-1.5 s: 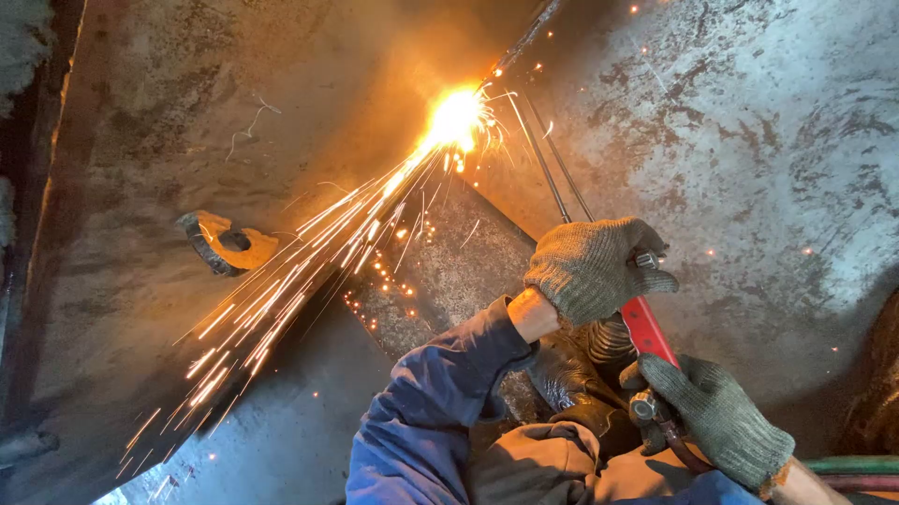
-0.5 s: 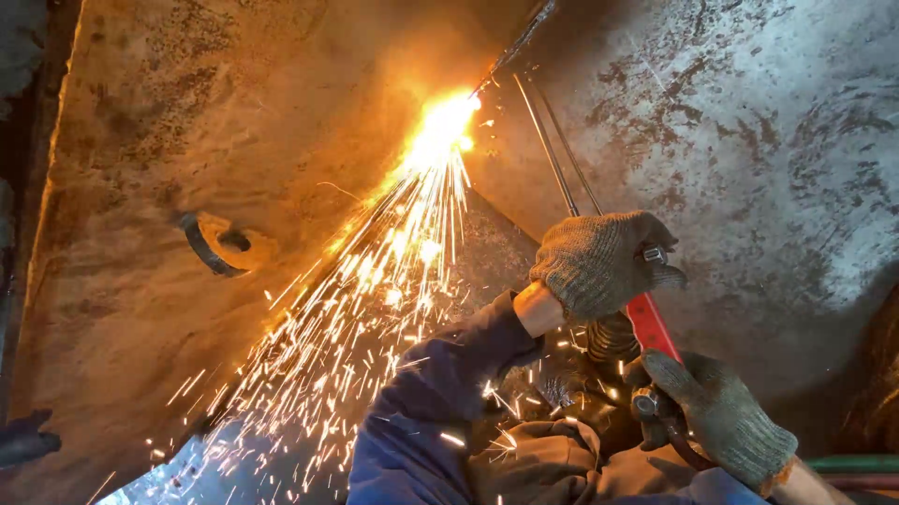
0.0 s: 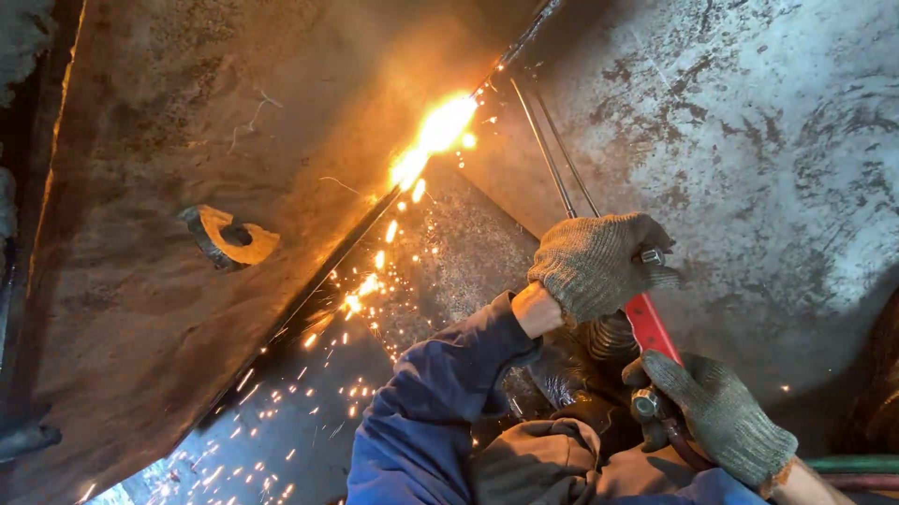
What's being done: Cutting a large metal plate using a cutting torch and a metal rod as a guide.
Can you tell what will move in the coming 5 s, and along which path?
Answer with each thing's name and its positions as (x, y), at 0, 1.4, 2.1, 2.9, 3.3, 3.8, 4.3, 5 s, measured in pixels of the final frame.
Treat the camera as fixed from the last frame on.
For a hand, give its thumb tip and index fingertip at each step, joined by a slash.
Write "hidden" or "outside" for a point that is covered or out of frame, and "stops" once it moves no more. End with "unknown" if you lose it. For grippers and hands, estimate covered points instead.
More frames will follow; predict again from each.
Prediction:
cutting torch with red handle: (642, 317) (632, 327) (620, 350) (644, 341) (613, 338) (611, 341) (603, 341) (602, 346)
left hand: (560, 304)/(566, 290) (631, 299)/(631, 270) (646, 314)/(641, 275) (629, 283)/(645, 263) (599, 293)/(612, 265) (622, 301)/(614, 272) (624, 301)/(615, 273) (624, 310)/(613, 280)
right hand: (647, 357)/(633, 377) (635, 365)/(621, 381) (625, 389)/(608, 391) (655, 352)/(650, 368) (625, 358)/(619, 370) (620, 364)/(610, 379) (600, 363)/(594, 373) (602, 375)/(601, 363)

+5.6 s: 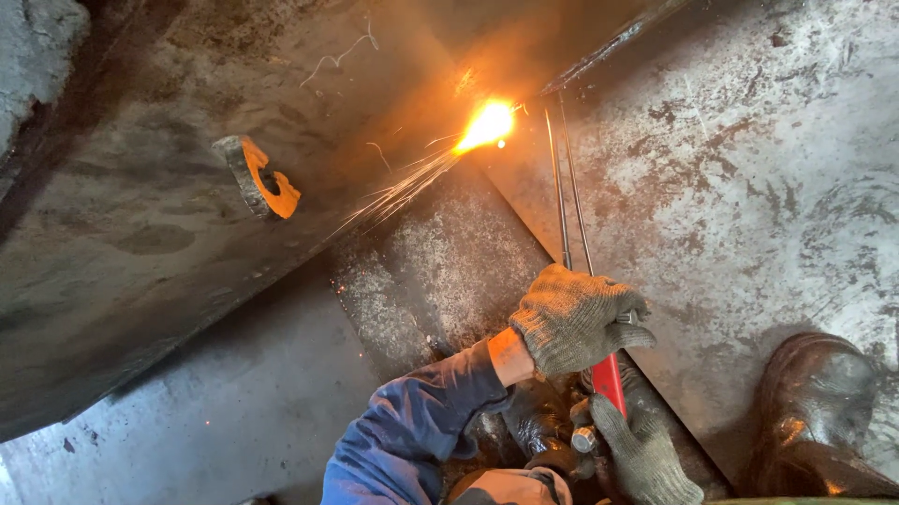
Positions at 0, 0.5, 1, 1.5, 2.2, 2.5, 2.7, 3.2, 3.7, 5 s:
right hand: (593, 402)/(589, 398) (597, 401)/(591, 391) (595, 401)/(593, 390) (592, 400)/(588, 403) (595, 400)/(591, 400) (594, 402)/(584, 416) (594, 400)/(587, 406) (599, 409)/(591, 404) (595, 402)/(589, 401) (594, 401)/(594, 395)

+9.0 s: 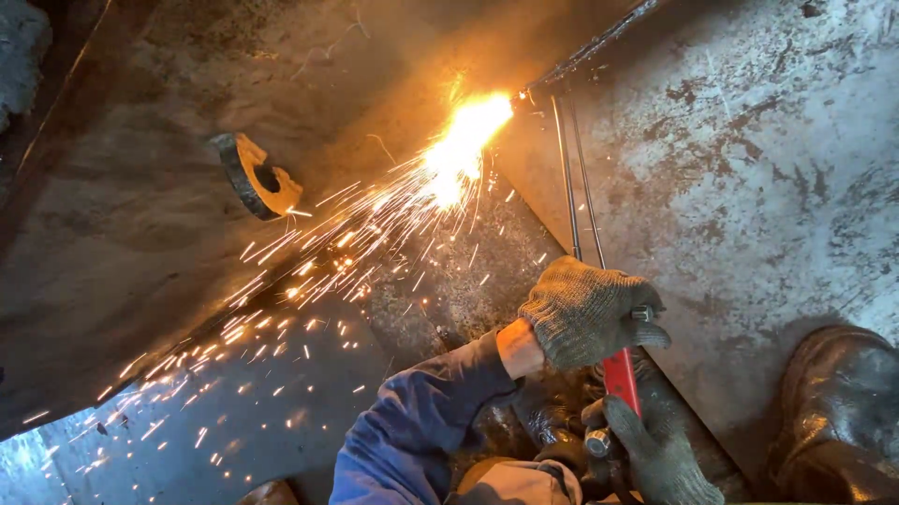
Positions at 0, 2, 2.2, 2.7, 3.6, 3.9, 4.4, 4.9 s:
right hand: (610, 404)/(608, 387) (608, 403)/(594, 416) (609, 400)/(599, 404) (609, 398)/(608, 387) (606, 406)/(593, 418) (607, 404)/(594, 413) (605, 390)/(592, 413) (609, 394)/(603, 392)

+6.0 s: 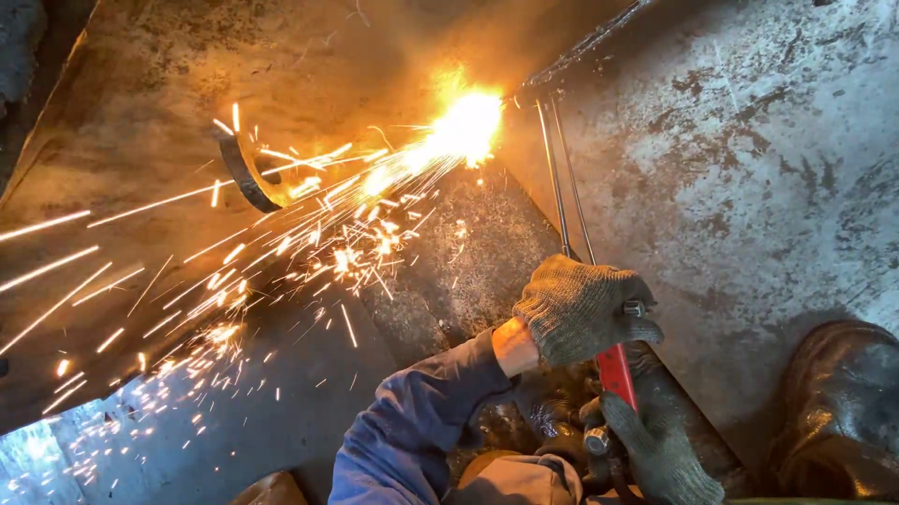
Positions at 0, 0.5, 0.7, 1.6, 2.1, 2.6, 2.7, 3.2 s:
left hand: (656, 341)/(642, 304) (654, 339)/(640, 305) (652, 339)/(634, 307) (650, 334)/(633, 300) (652, 335)/(630, 305) (652, 339)/(637, 305) (651, 338)/(635, 306) (640, 332)/(630, 304)

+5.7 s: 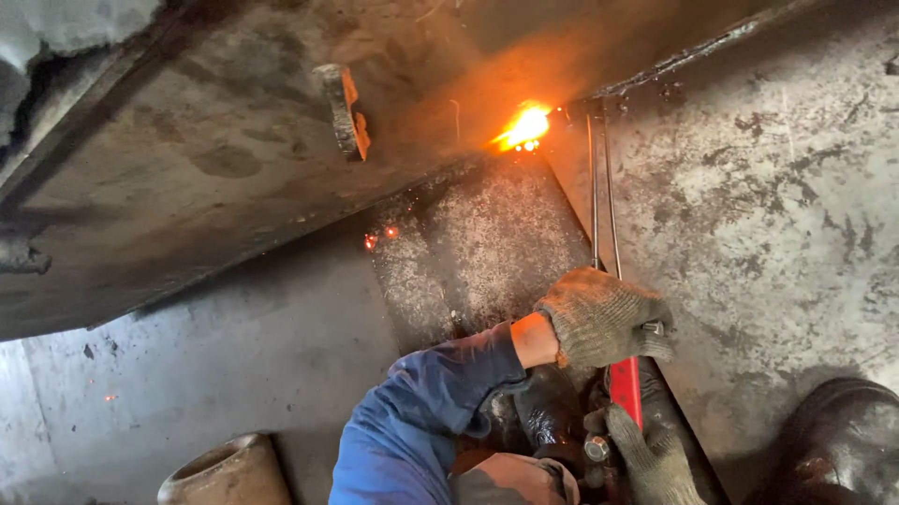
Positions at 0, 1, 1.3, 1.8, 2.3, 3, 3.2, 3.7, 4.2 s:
left hand: (668, 356)/(659, 332) (635, 346)/(643, 318) (651, 349)/(655, 323) (660, 353)/(653, 326) (670, 362)/(660, 329) (664, 354)/(663, 326) (664, 357)/(661, 326) (666, 363)/(654, 326) (665, 362)/(654, 327)

